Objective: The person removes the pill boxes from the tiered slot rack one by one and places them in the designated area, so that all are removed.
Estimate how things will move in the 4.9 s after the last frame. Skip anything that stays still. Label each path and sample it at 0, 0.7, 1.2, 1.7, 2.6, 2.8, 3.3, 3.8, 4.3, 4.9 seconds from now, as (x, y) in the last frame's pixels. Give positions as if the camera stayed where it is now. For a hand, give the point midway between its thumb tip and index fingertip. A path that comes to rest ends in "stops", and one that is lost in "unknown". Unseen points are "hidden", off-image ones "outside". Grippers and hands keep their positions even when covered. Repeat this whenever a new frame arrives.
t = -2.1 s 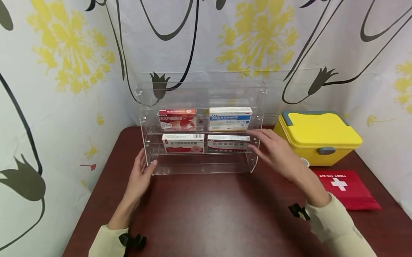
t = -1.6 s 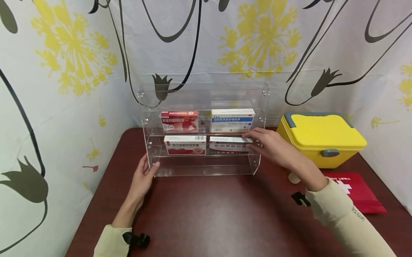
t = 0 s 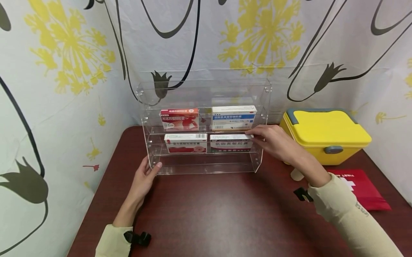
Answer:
white, green and magenta pill box: (231, 143) (232, 139) (232, 135) (235, 131) (234, 133) (234, 135) (235, 141) (237, 157) (235, 169) (234, 185)
right hand: (253, 137) (254, 134) (257, 130) (261, 126) (262, 126) (263, 127) (264, 132) (264, 146) (261, 158) (258, 174)

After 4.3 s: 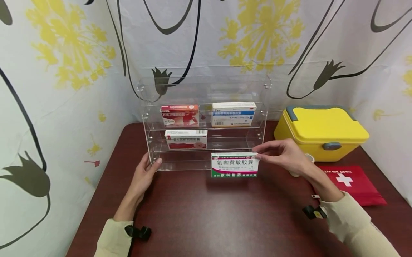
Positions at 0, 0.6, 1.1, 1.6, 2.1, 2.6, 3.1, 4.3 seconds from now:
white, green and magenta pill box: (235, 165) (234, 180) (235, 187) stops
right hand: (261, 154) (258, 170) (258, 175) (256, 175) (255, 176) (256, 173) (246, 156) (218, 134)

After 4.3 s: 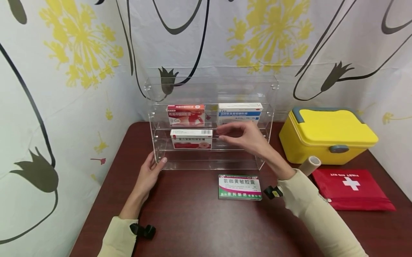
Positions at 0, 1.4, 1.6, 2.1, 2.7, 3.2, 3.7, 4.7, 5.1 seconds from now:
white pill box with red band: (192, 139) (189, 140) (189, 140) (190, 139) (190, 128) (189, 126) (186, 134) (187, 168) (187, 180)
right hand: (223, 135) (214, 135) (213, 135) (214, 134) (215, 124) (215, 121) (214, 129) (214, 161) (213, 172)

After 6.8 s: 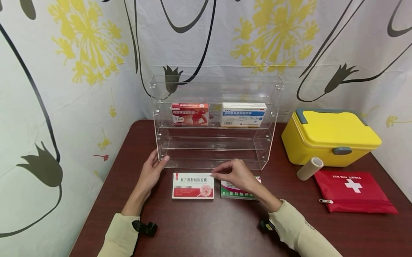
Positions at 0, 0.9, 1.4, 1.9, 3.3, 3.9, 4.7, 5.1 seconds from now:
right hand: (216, 175) (214, 174) (216, 172) (230, 166) (266, 109) (265, 105) (264, 110) (264, 109)

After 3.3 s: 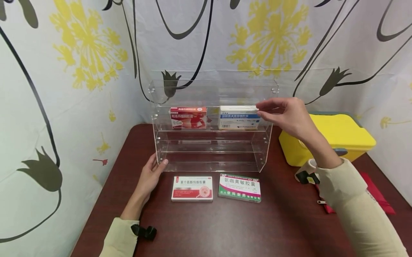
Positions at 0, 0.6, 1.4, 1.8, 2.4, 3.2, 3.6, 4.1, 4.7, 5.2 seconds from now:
white and blue pill box: (240, 118) (240, 118) (241, 118) (240, 118) (239, 116) (242, 103) (243, 100) (244, 113) (245, 136) (244, 157)
right hand: (262, 111) (262, 107) (261, 112) (261, 111) (261, 109) (267, 97) (271, 93) (274, 106) (272, 128) (270, 147)

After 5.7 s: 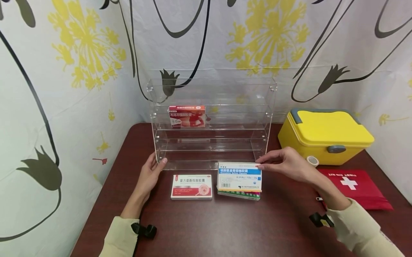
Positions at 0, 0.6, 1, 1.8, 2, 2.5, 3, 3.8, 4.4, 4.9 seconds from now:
white and blue pill box: (240, 177) (242, 197) (244, 209) (245, 217) stops
right hand: (262, 167) (263, 186) (265, 195) (263, 204) (263, 204) (265, 202) (261, 179) (242, 150) (225, 129) (211, 112)

